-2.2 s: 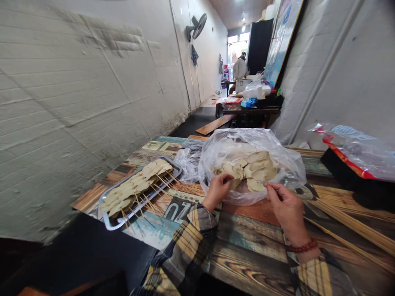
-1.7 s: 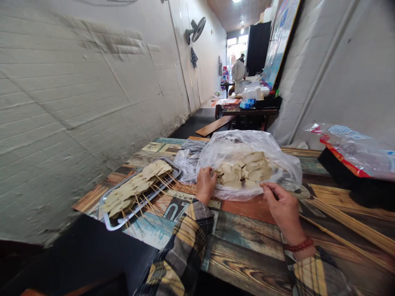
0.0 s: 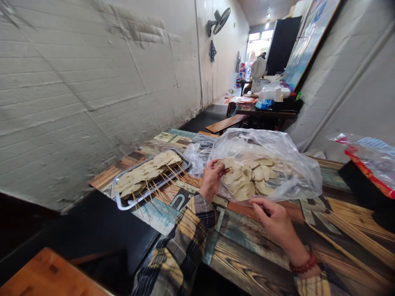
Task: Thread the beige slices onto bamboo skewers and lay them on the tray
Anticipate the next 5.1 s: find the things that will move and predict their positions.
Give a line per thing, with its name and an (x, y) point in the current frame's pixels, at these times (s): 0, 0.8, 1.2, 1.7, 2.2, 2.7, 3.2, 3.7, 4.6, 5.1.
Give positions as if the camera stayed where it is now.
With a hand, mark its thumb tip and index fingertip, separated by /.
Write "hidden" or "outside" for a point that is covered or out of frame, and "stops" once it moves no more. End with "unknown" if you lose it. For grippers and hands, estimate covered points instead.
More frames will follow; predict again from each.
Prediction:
beige oval slice: (226, 166) (229, 163) (230, 164) (231, 166) (229, 168) (229, 170) (229, 169) (230, 169) (231, 170) (230, 174)
left hand: (226, 164)/(220, 162) (228, 164)/(224, 163) (230, 165)/(227, 165) (231, 167)/(227, 166) (227, 165)/(225, 166) (227, 167)/(225, 168) (230, 167)/(227, 168) (228, 168)/(228, 168) (230, 165)/(231, 166) (233, 168)/(228, 171)

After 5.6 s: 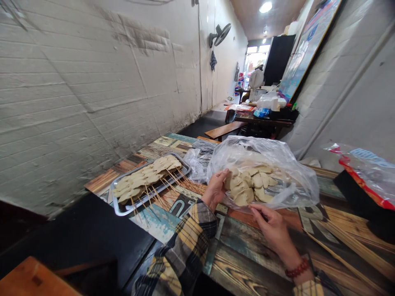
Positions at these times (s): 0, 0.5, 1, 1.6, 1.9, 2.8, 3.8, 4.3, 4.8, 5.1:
bamboo skewer with beige slices: (244, 199) (245, 199) (245, 199) (246, 198) (245, 199) (247, 195) (180, 171) (153, 176) (158, 175) (158, 175)
beige oval slice: (229, 179) (230, 183) (231, 182) (231, 180) (232, 178) (237, 179) (164, 161) (137, 167) (148, 167) (148, 167)
left hand: (232, 171)/(232, 174) (234, 174)/(230, 177) (234, 175)/(230, 177) (233, 171)/(235, 174) (235, 173)/(235, 175) (238, 176)/(238, 175) unknown
right hand: (253, 209)/(248, 208) (255, 212)/(248, 208) (255, 212)/(248, 208) (254, 209)/(249, 208) (254, 209)/(249, 208) (255, 206)/(250, 204) (189, 184)/(192, 185) (155, 181)/(158, 185) (140, 197)/(142, 203) (136, 203)/(137, 211)

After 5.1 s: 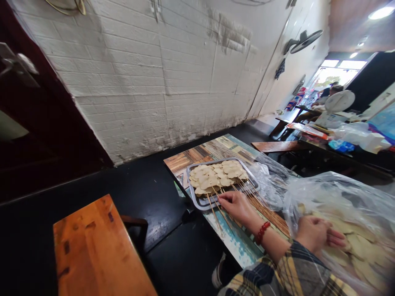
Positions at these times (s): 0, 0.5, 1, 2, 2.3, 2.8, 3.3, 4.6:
left hand: (336, 221)/(332, 226) (331, 224)/(334, 227) (341, 218)/(344, 224) outside outside outside (339, 236)/(324, 233) (333, 235)/(332, 235)
right hand: (220, 199)/(217, 206) (219, 201)/(215, 206) (359, 259)/(341, 252) outside outside outside outside (393, 281)/(372, 269)

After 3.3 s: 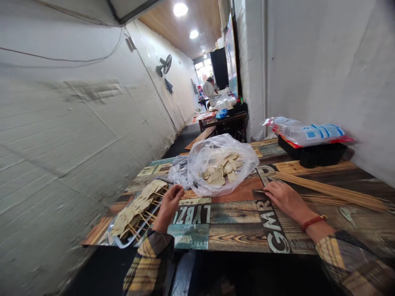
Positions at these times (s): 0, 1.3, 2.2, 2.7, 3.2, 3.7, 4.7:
thin bamboo skewer: (264, 192) (233, 188) (230, 186) (224, 189) (222, 189) stops
left hand: (187, 190)/(186, 194) (214, 182)/(214, 182) (212, 177)/(211, 175) (206, 174)/(205, 175) (206, 174)/(206, 173) stops
right hand: (266, 192)/(264, 193) (229, 182)/(227, 183) (226, 182)/(223, 181) (224, 189)/(219, 187) stops

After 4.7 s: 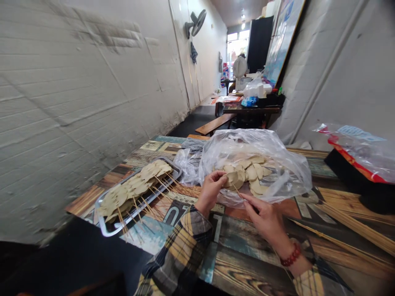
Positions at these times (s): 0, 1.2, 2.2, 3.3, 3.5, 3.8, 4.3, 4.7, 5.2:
thin bamboo skewer: (242, 198) (243, 198) (246, 200) (247, 203) (247, 203) (248, 201) (244, 199) (245, 201) (253, 196)
beige oval slice: (232, 178) (229, 180) (234, 181) (236, 185) (239, 184) (237, 182) (232, 180) (237, 181) (245, 185)
left hand: (230, 177)/(228, 176) (229, 178)/(227, 181) (232, 179)/(232, 181) (233, 178)/(233, 182) (236, 181)/(238, 182) (233, 177)/(241, 181) (229, 174)/(229, 177) (235, 179)/(235, 184) (236, 178)/(237, 179)
right hand: (245, 202)/(237, 196) (245, 205)/(240, 197) (246, 201)/(241, 196) (243, 197)/(240, 198) (243, 196)/(240, 198) (245, 196)/(241, 196) (241, 200)/(236, 198) (243, 199)/(238, 201) (250, 194)/(246, 197)

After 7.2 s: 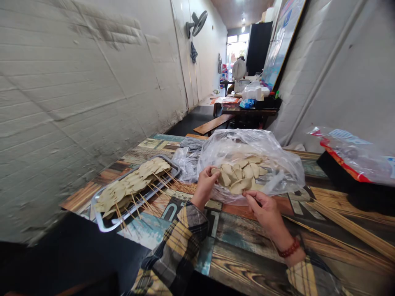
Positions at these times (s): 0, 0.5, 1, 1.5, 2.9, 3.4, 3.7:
thin bamboo skewer: (244, 193) (237, 199) (237, 198) (238, 197) stops
beige oval slice: (239, 187) (232, 194) (232, 194) (233, 192) stops
right hand: (245, 196)/(242, 197) (240, 203)/(236, 204) (240, 202)/(235, 202) (241, 201)/(235, 202) stops

